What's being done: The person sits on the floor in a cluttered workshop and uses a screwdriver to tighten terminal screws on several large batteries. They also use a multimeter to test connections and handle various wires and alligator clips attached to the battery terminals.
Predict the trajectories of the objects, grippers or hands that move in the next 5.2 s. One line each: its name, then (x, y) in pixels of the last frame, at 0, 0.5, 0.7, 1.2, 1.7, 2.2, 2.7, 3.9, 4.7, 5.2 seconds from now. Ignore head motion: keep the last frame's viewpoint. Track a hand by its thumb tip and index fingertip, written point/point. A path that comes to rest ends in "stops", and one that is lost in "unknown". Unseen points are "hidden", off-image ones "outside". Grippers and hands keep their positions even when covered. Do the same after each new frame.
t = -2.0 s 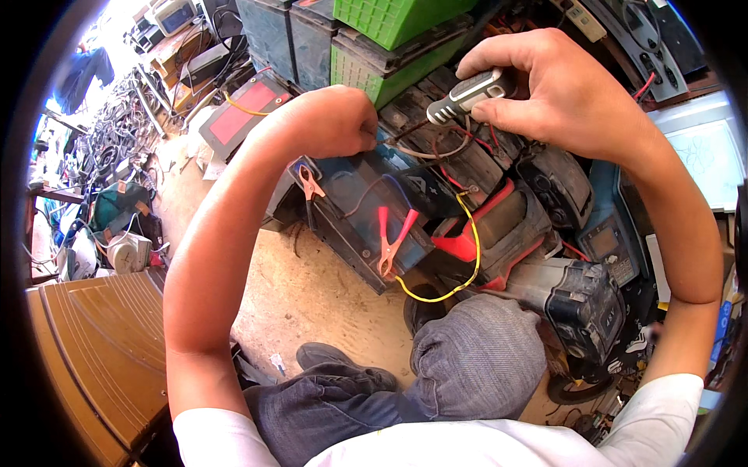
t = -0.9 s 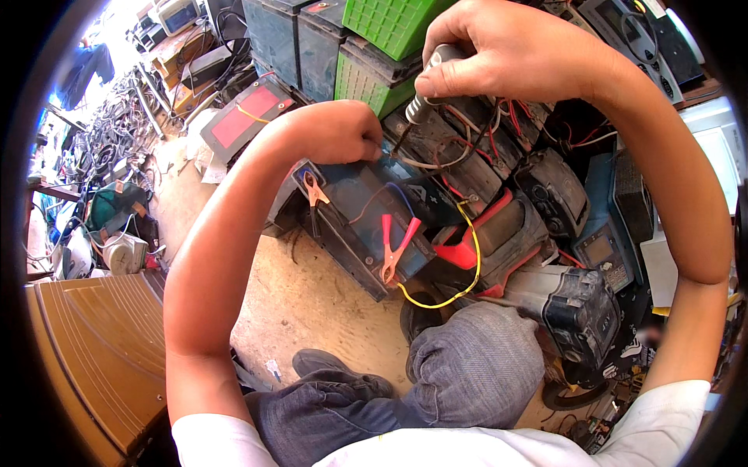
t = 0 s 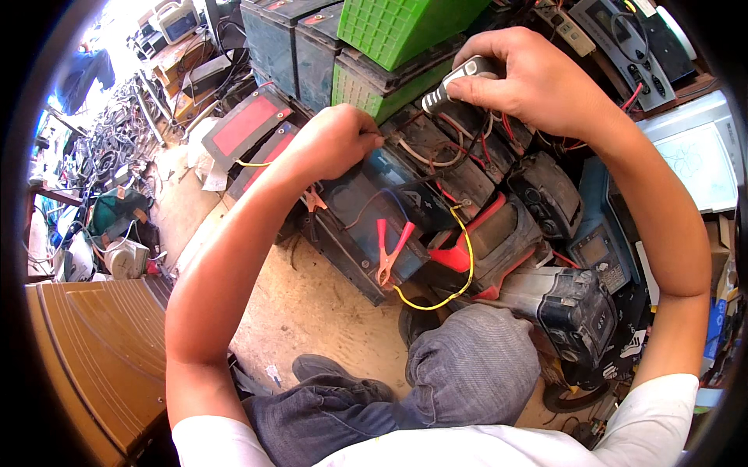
grey and black screwdriver: (445, 93) (431, 87) (433, 90) (430, 84) (436, 84) (428, 80) (424, 91) (422, 83) (427, 86) (423, 97)
dark yellow wire with ring terminals: (254, 163) (254, 172) (253, 167) (248, 181) (245, 181) (246, 176) (258, 164) (338, 183) stops
left hand: (376, 144)/(370, 139) (380, 147)/(372, 142) (377, 148)/(373, 143) (374, 148)/(371, 138) (418, 106)/(397, 92) (375, 155)/(367, 149) (389, 156)/(387, 150) (309, 134)/(313, 119) (291, 198)/(302, 175) (352, 237)/(303, 257)
right hand: (458, 91)/(469, 78) (419, 71)/(425, 54) (436, 77)/(448, 64) (419, 87)/(423, 60) (429, 75)/(431, 54) (424, 85)/(423, 58) (423, 85)/(429, 66) (420, 67)/(434, 59) (439, 68)/(447, 54) (424, 77)/(443, 77)

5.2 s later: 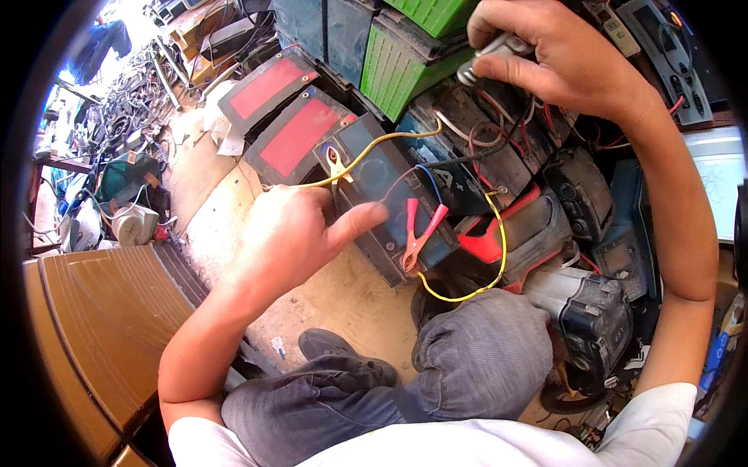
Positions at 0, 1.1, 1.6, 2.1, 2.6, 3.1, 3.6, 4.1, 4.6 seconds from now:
grey and black screwdriver: (473, 70) (386, 109) (357, 118) (289, 105) (303, 147) (319, 143) (311, 135) (348, 79) (269, 133)
black-handled copper alligator clip: (339, 172) (337, 186) (343, 216) stops
small terminal screw: hidden (329, 163) (329, 163) (329, 163) (329, 163) (328, 153) (327, 145) (326, 137) (268, 185)
left hand: (378, 215)/(321, 232) (361, 198)/(340, 226) (315, 205)/(290, 207) (350, 144)/(351, 137) (341, 142)/(341, 123) (343, 142)/(336, 126) (342, 150)/(336, 129) (326, 146)/(329, 131) (268, 188)/(270, 178)
right hand: (477, 49)/(496, 52) (412, 117)/(426, 83) (363, 110)/(396, 73) (263, 125)/(283, 97) (270, 129)/(298, 84) (282, 107)/(321, 79) (277, 109)/(304, 70) (342, 58)/(354, 16) (253, 116)/(279, 73)

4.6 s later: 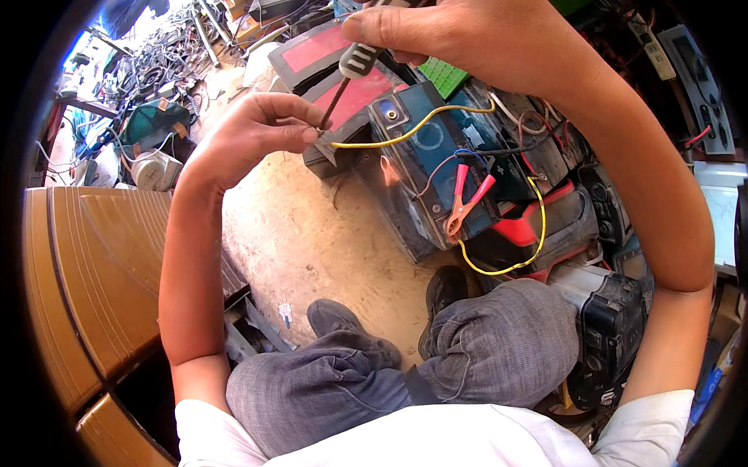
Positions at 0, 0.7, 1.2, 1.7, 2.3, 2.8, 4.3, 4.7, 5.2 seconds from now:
grey and black screwdriver: (358, 60) (366, 66) (366, 66) (366, 62) (386, 45) (391, 43) (398, 49) (403, 60) (400, 28)
dark yellow wire with ring terminals: (416, 128) (416, 133) (418, 132) (415, 135) (410, 126) (418, 138) (444, 150) stops
small terminal screw: (319, 132) (327, 143) (324, 145) (324, 144) (317, 128) (330, 120) (398, 116) hidden hidden
left hand: (315, 137)/(317, 129) (324, 147)/(328, 143) (319, 147)/(325, 139) (320, 146)/(328, 145) (307, 123)/(321, 124) (322, 118)/(331, 104) (400, 95)/(402, 79) (404, 99)/(396, 83) (397, 91)/(403, 77)
right hand: (351, 37)/(376, 12) (352, 26)/(382, 21) (360, 27)/(381, 24) (356, 22)/(372, 17) (385, 3)/(408, 10) outside (477, 35)/(399, 18) (391, 47)/(417, 8) (407, 57)/(404, 19)

